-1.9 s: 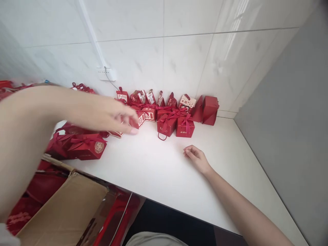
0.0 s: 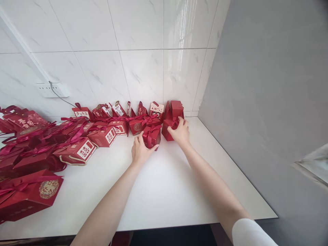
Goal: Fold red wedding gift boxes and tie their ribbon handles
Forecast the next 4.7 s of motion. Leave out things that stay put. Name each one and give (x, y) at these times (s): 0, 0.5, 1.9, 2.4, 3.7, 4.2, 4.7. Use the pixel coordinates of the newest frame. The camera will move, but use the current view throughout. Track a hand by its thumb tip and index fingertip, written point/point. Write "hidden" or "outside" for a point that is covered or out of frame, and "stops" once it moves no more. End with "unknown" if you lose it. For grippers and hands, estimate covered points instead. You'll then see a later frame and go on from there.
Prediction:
red hexagonal gift box with ribbon bow and cord handle: (152, 136) (159, 140) (187, 131) (208, 132) stops
red hexagonal gift box with ribbon bow: (171, 128) (159, 124) (191, 118) (215, 117) stops
red triangular gift box with window and white picture flap: (177, 110) (177, 110) (177, 110) (177, 110) (177, 110) (176, 109) (178, 143)
left hand: (157, 144)/(143, 131) (157, 143)/(150, 134) (162, 152)/(165, 148) (163, 152)/(165, 149) (162, 152)/(165, 150) (162, 152)/(165, 150) (164, 149)/(167, 149)
right hand: (170, 127)/(178, 116) (157, 129)/(161, 118) (183, 135)/(203, 126) (202, 134)/(224, 128) (189, 137)/(190, 131) (174, 114)/(176, 107) (174, 129)/(180, 124)

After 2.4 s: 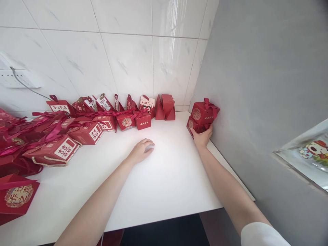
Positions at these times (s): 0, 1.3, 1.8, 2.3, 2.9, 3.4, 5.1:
red triangular gift box with window and white picture flap: (169, 107) (169, 107) (164, 103) (167, 139) (158, 137) (156, 139) (154, 138)
left hand: (153, 149)/(155, 146) (152, 149)/(155, 146) (152, 149)/(155, 146) (154, 146)/(157, 145) (157, 149)/(147, 130) (150, 140)/(150, 136) (145, 136)/(150, 137)
right hand: (192, 129)/(212, 124) (179, 133)/(180, 127) (164, 109)/(165, 102) (164, 125)/(170, 120) (173, 128)/(167, 127) (175, 136)/(173, 138) (166, 142)/(168, 149)

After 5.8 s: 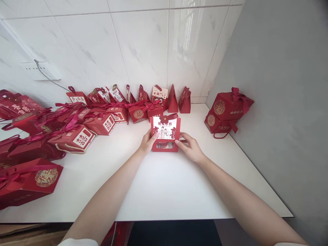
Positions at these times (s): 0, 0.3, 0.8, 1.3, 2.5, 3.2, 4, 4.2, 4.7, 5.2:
red triangular gift box with window and white picture flap: (166, 134) (165, 133) (177, 141) (177, 142) (175, 138) (168, 129) (168, 128) (168, 128) (167, 130) (165, 132)
left hand: (158, 133)/(160, 128) (157, 131)/(160, 127) (169, 144)/(167, 141) (170, 144)/(167, 141) (167, 140)/(164, 134) (159, 133)/(159, 126) (161, 134)/(157, 126) (160, 134)/(157, 126) (158, 131)/(156, 129) (155, 131)/(153, 124)
right hand: (177, 141)/(174, 139) (177, 140)/(174, 138) (190, 135)/(193, 129) (191, 135)/(191, 131) (182, 139)/(185, 123) (177, 139)/(177, 130) (176, 140)/(177, 132) (176, 140)/(177, 131) (181, 135)/(176, 135) (176, 142)/(174, 131)

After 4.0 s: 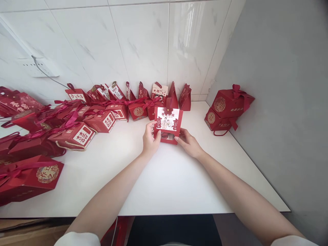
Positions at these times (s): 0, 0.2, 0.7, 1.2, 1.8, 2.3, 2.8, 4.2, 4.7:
red triangular gift box with window and white picture flap: (168, 125) (168, 125) (167, 128) (165, 129) (165, 129) (166, 127) (174, 135) (173, 126) (173, 125)
left hand: (161, 131)/(157, 123) (160, 131)/(157, 123) (158, 128)/(156, 126) (155, 128)/(153, 121) (154, 129)/(156, 123) (155, 128)/(153, 121) (168, 136)/(167, 126) (161, 132)/(164, 127) (162, 131)/(165, 132)
right hand: (176, 137)/(177, 129) (176, 137)/(177, 129) (180, 132)/(176, 132) (176, 139)/(174, 128) (176, 139)/(174, 128) (175, 140)/(176, 128) (184, 134)/(191, 116) (182, 134)/(178, 127) (184, 132)/(179, 127)

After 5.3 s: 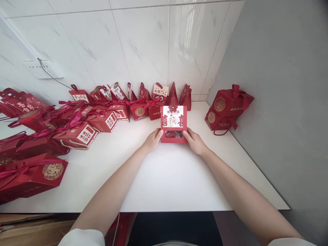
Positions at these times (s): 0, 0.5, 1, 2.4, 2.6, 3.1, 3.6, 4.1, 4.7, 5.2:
red triangular gift box with window and white picture flap: (174, 124) (165, 129) (161, 128) stops
left hand: (162, 131)/(165, 130) (155, 131)/(153, 120) (172, 160)/(166, 162) (161, 164)/(162, 163) (167, 166)/(164, 162) (170, 161)/(163, 161) (165, 162)/(165, 160) (169, 159)/(171, 163) (166, 155)/(172, 157) (156, 131)/(154, 129)
right hand: (184, 132)/(179, 127) (181, 134)/(177, 138) (158, 181)/(158, 172) (156, 174)/(161, 175) (155, 175)/(161, 175) (157, 175)/(163, 175) (156, 177)/(164, 176) (158, 178)/(162, 176) (159, 174)/(162, 174) (169, 147)/(166, 149)

